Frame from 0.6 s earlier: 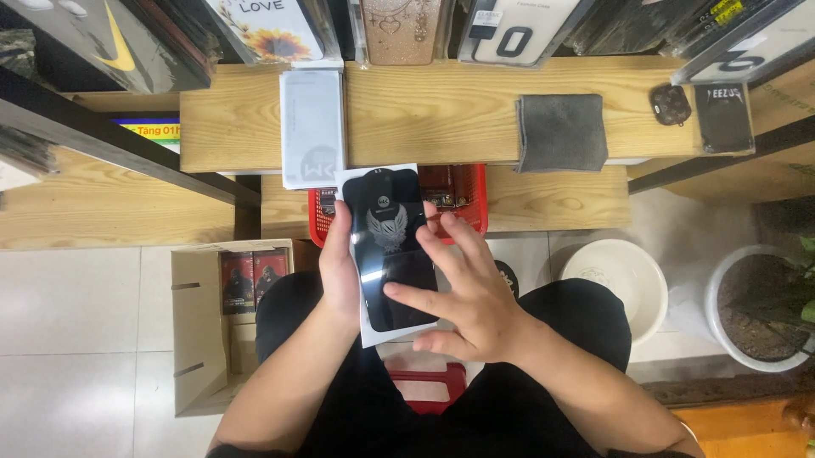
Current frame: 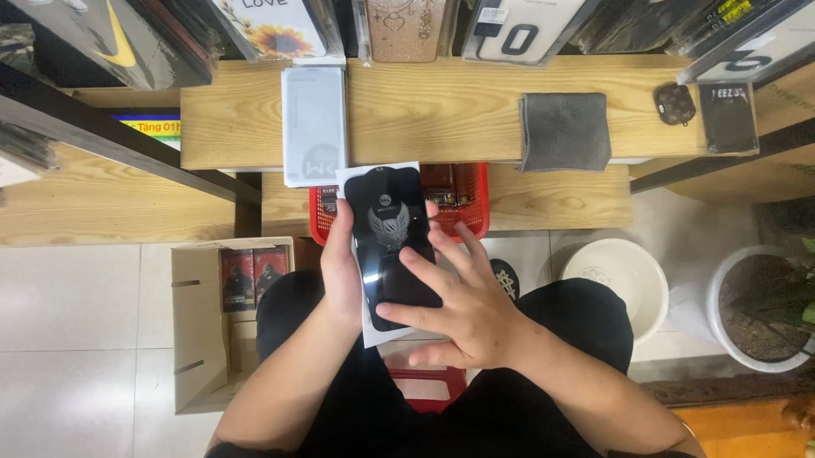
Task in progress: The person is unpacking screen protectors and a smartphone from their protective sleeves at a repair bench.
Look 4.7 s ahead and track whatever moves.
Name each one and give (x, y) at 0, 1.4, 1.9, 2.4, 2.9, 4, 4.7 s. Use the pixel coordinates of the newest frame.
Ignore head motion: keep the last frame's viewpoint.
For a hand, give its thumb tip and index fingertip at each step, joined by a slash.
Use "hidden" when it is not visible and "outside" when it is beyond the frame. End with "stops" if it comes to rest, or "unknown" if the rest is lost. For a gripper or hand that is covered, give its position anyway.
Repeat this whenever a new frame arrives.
black screen protector with winged logo on white backing: (391, 251) (400, 261) (429, 283) (431, 294) (410, 267) (402, 261) (403, 262)
left hand: (340, 200)/(422, 200) (350, 204)/(435, 214) (394, 228)/(468, 227) (431, 234)/(464, 234) (368, 212)/(445, 219) (352, 203)/(435, 216) (355, 204)/(436, 216)
right hand: (412, 360)/(379, 311) (408, 396)/(374, 345) (438, 330)/(410, 269) (466, 288)/(457, 219) (414, 367)/(384, 312) (404, 395)/(367, 350) (405, 382)/(369, 337)

